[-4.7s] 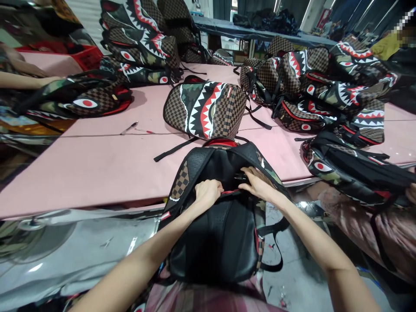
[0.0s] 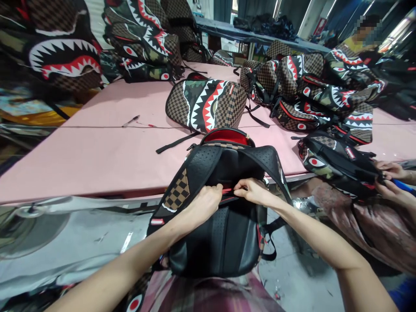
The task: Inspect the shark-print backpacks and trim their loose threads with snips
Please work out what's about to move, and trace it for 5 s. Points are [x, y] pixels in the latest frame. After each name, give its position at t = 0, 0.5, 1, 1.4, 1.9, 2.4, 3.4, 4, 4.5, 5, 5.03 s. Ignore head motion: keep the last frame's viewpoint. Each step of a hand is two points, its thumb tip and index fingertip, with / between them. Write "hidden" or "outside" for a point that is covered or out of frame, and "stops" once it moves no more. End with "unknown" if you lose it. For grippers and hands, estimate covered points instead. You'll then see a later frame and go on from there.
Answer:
shark-print checkered backpack: [220, 208] [220, 207] [216, 197] [216, 196] [221, 201] [209, 189] [212, 191] [216, 189] [219, 194] stops
black thread snips: hidden hidden hidden [232, 155] [251, 210] [270, 170] [276, 178] [272, 245] [255, 254] [238, 255] [237, 255]
left hand: [210, 195]/[218, 195] [218, 201]/[218, 207] [223, 201]/[211, 202] [216, 183]/[217, 178] [206, 212]/[220, 207] [198, 176]/[205, 164] [247, 187]/[248, 192] [180, 230]/[180, 234] [206, 241]/[200, 249] [228, 241]/[224, 244] [228, 241]/[225, 244]
right hand: [235, 192]/[235, 192] [238, 185]/[237, 186] [237, 167]/[234, 167] [237, 156]/[234, 156] [249, 203]/[244, 200] [262, 173]/[257, 173] [270, 178]/[267, 178] [265, 236]/[260, 244] [249, 260]/[256, 242] [240, 261]/[240, 255] [239, 261]/[239, 255]

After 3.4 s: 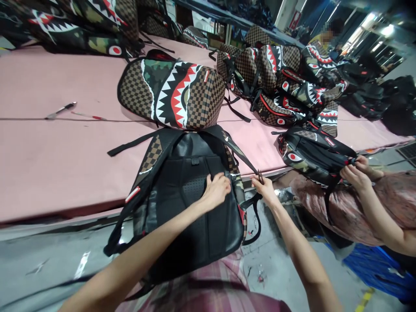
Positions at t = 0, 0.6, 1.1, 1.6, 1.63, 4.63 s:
shark-print checkered backpack: [188, 199] [193, 194] [197, 203] [198, 199] [198, 199] [203, 201]
black thread snips: [259, 178] [258, 251] [240, 262] [222, 268] [222, 267] [261, 211]
left hand: [229, 190]/[231, 195] [148, 252]/[151, 254] [184, 261]/[177, 270] [210, 253]/[207, 256] [211, 253]/[207, 257] unknown
right hand: [253, 178]/[250, 177] [251, 243]/[245, 250] [234, 271]/[242, 248] [225, 274]/[225, 266] [223, 274]/[224, 267] [251, 209]/[256, 212]

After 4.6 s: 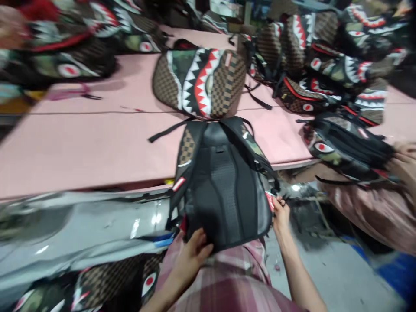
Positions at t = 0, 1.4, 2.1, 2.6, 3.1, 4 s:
shark-print checkered backpack: [223, 186] [208, 182] stops
black thread snips: [281, 201] [200, 187] [189, 185] [196, 183] [192, 185] [201, 181]
right hand: [270, 198]/[275, 202] [200, 189]/[202, 186] [190, 184]/[194, 185] [197, 183]/[199, 182] [194, 185]/[196, 184] [210, 180]/[209, 178]

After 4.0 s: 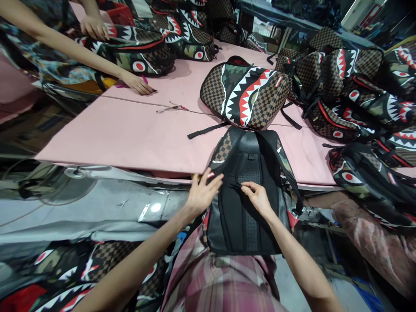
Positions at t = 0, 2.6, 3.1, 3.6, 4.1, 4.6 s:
shark-print checkered backpack: [248, 191] [167, 189] [151, 151] [137, 119] stops
shark-print checkered backpack: [245, 95] [245, 95] [245, 95] [245, 95] [248, 101] [254, 172]
black thread snips: [237, 186] hidden [266, 159] [281, 167] [285, 168] [316, 184]
right hand: [245, 187]/[243, 185] [245, 170]/[238, 174] [260, 155]/[255, 160] [281, 165]/[278, 165] [286, 164]/[280, 165] [309, 179]/[300, 177]

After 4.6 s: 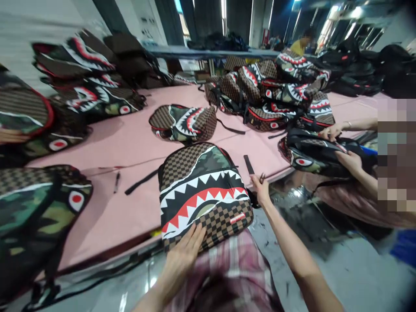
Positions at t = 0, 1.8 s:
shark-print checkered backpack: [203, 198] [211, 219]
black thread snips: [262, 179] [262, 192]
left hand: [186, 250]/[207, 229] [232, 224]/[225, 205]
right hand: [254, 177]/[250, 178] [255, 192]/[252, 194]

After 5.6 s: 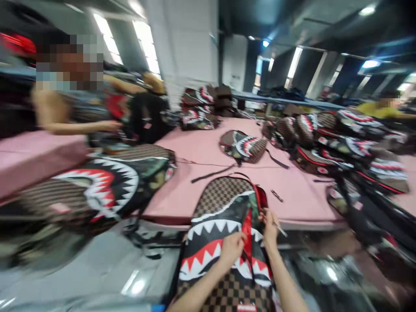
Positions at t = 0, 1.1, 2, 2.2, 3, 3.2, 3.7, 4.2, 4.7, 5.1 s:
shark-print checkered backpack: [224, 247] [225, 236] [224, 237] [224, 236] [224, 237] [224, 237] [223, 238] [227, 231] [229, 226] [230, 219]
black and clear pen: hidden [264, 215] [259, 218] [259, 218] [259, 218] [259, 216] [252, 216] [219, 167] [197, 161] [206, 161]
left hand: [245, 240]/[247, 242] [241, 239]/[247, 242] [242, 239]/[248, 242] [242, 238]/[248, 242] [242, 238]/[248, 242] [243, 238]/[248, 242] [243, 238]/[249, 242] [245, 238]/[252, 237] [247, 236]/[254, 235] [221, 202]/[222, 199]

